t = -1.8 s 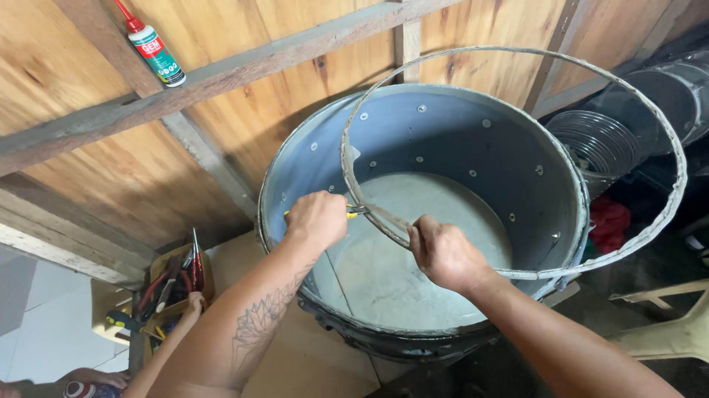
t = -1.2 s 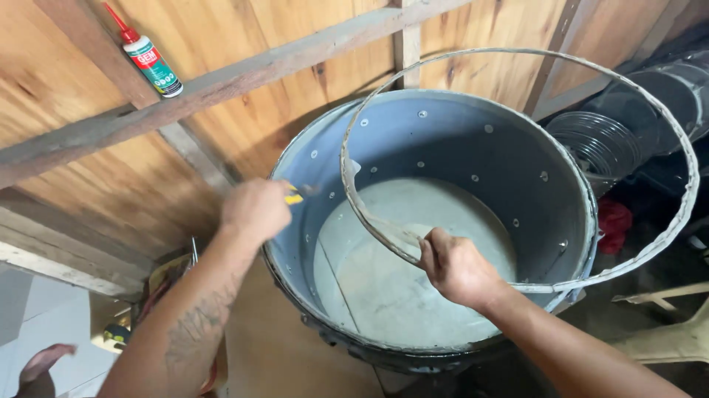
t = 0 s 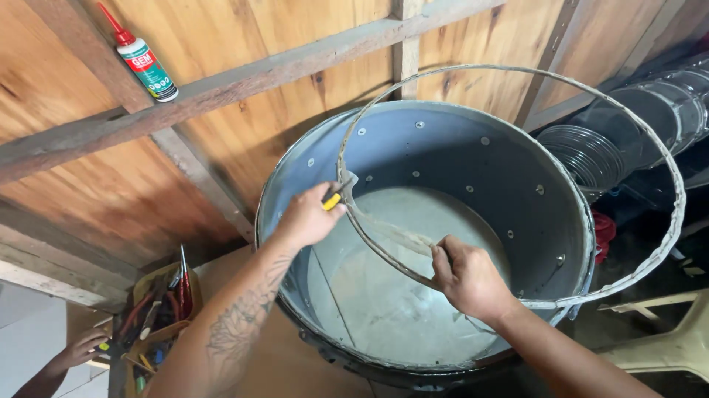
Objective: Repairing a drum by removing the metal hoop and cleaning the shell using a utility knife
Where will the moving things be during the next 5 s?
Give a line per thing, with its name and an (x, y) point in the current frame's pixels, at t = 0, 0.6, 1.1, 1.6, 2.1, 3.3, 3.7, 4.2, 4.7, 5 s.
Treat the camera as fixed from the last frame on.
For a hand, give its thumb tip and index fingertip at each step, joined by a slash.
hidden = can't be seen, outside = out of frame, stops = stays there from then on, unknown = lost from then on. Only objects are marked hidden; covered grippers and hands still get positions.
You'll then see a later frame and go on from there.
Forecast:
yellow utility knife: (331, 199) (336, 200) (316, 204) (336, 220) (334, 203) (331, 196) (317, 201) (338, 195) (302, 180) (336, 194)
strips of old drumhead film: (399, 235) (352, 210) (361, 204) (360, 215) (362, 209) (367, 206) (367, 203) (365, 208) (370, 204) (369, 204)
left hand: (342, 208)/(337, 188) (354, 211)/(341, 188) (316, 216)/(315, 204) (322, 224)/(324, 230) (318, 204)/(326, 209) (315, 198)/(324, 201) (302, 204)/(316, 203) (323, 190)/(326, 198) (288, 183)/(298, 184) (320, 193)/(325, 200)
right hand: (435, 250)/(436, 263) (334, 234)/(363, 230) (375, 207)/(379, 219) (369, 218)/(374, 229) (372, 222)/(376, 231) (381, 221)/(384, 229) (386, 221)/(387, 228) (378, 226)/(383, 233) (386, 224)/(390, 229) (383, 224)/(388, 231)

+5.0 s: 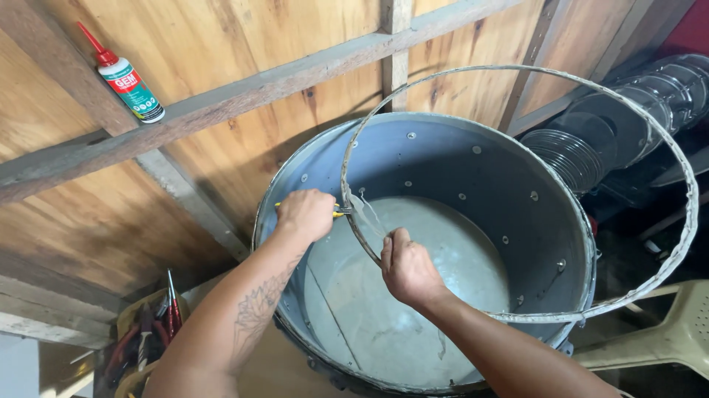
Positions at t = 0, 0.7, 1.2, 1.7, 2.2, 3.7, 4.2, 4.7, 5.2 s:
thin metal drum hoop: (518, 192) (518, 191) (500, 196) (481, 192) (494, 197) (428, 249) (429, 246) (422, 245) (422, 245)
yellow utility knife: (336, 211) (312, 162) (338, 183) (334, 178) (334, 178) (246, 281) (245, 279) (210, 301) (330, 350)
strips of old drumhead film: (370, 220) (372, 210) (470, 125) outside (670, 292) (597, 253) (595, 251) (682, 246) outside
left hand: (320, 211)/(324, 218) (314, 171)/(306, 174) (351, 195)/(333, 197) (345, 184)/(335, 198) (342, 188)/(332, 201) (263, 281)/(256, 298) (263, 277)/(259, 296) (235, 290)/(222, 310) (371, 343)/(369, 324)
right hand: (387, 240)/(391, 246) (392, 240)/(393, 244) (476, 158)/(470, 168) outside (653, 248)/(661, 246) (582, 260)/(593, 283) (580, 261)/(589, 272) (689, 252)/(656, 250) outside

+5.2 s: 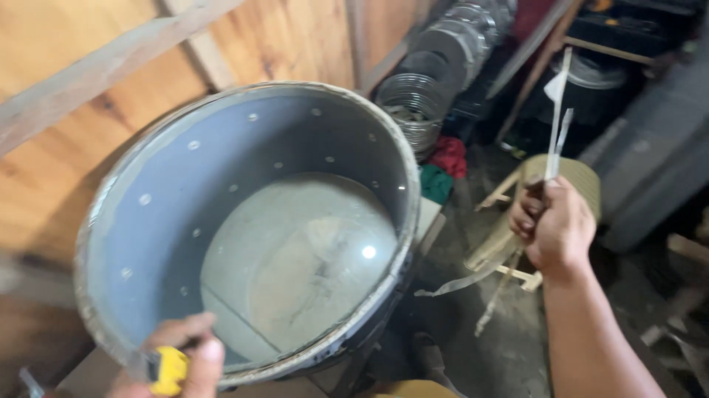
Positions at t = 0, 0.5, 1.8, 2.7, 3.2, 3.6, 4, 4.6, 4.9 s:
yellow utility knife: (164, 368) (442, 337) outside outside outside outside (452, 343) (409, 203) (430, 176)
strips of old drumhead film: (548, 182) (658, 272) outside hidden hidden hidden hidden hidden hidden
left hand: (210, 340)/(211, 322) (452, 358)/(466, 320) outside outside outside outside/(649, 368) (470, 357)/(451, 340) (164, 328)/(132, 315) (176, 318)/(143, 307)
right hand: (542, 187)/(534, 188) (657, 276)/(644, 266) outside outside outside outside (461, 373)/(468, 384) (396, 230)/(403, 228) (406, 193)/(418, 194)

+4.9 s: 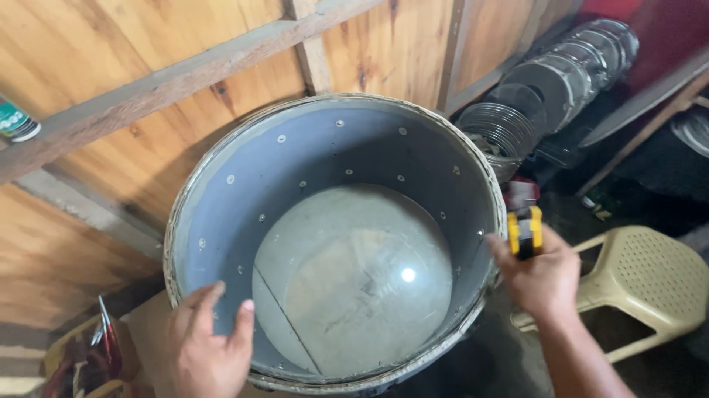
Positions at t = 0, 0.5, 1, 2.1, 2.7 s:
yellow utility knife: (524, 229) (532, 176) (517, 173) outside outside
left hand: (246, 303)/(221, 284) (233, 346)/(195, 342) (239, 367)/(199, 368) outside outside
right hand: (491, 240)/(505, 244) (509, 196)/(508, 194) (504, 195)/(513, 192) (460, 266)/(451, 245) (509, 220)/(509, 207)

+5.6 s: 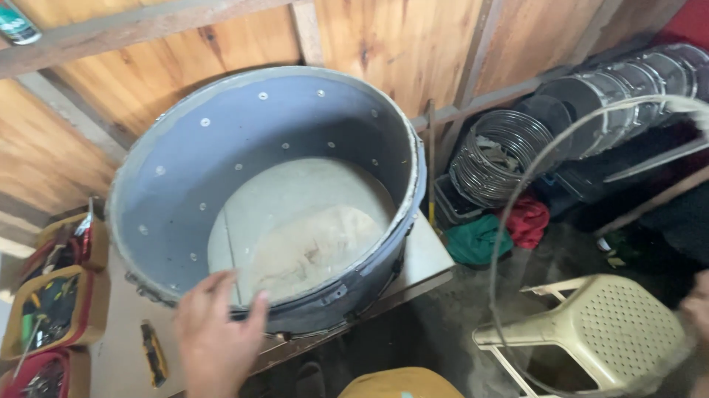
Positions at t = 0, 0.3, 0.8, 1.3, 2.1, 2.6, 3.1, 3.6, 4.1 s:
thin metal drum hoop: (615, 245) (619, 268) (610, 275) (480, 278) (494, 382) (524, 377) outside outside outside
left hand: (268, 291)/(236, 272) (211, 308)/(176, 296) (134, 277)/(98, 290) (160, 286)/(145, 282) (154, 327)/(144, 313) (221, 379)/(218, 362) outside outside outside
right hand: (672, 288)/(673, 286) outside (659, 264)/(687, 239) (517, 228)/(501, 218) (545, 370)/(554, 357) (602, 370)/(602, 345) unknown

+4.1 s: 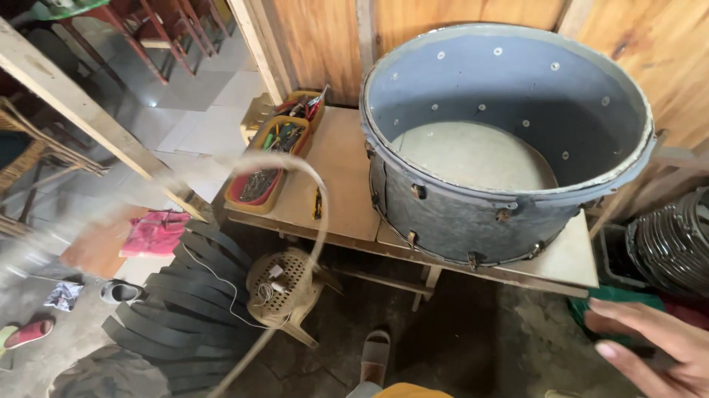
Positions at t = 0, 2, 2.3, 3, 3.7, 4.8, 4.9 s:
thin metal drum hoop: (166, 271) (302, 61) (291, 57) stops
blue-grey split rim band: (506, 117) (506, 117) (484, 120) (495, 110) (495, 108) (485, 111) (487, 82)
left hand: (80, 287)/(84, 291) (222, 17)/(193, 9) (313, 72)/(308, 72) (370, 107)/(364, 112) (368, 77)/(370, 86) (384, 115)/(363, 100) (409, 118)/(395, 98)

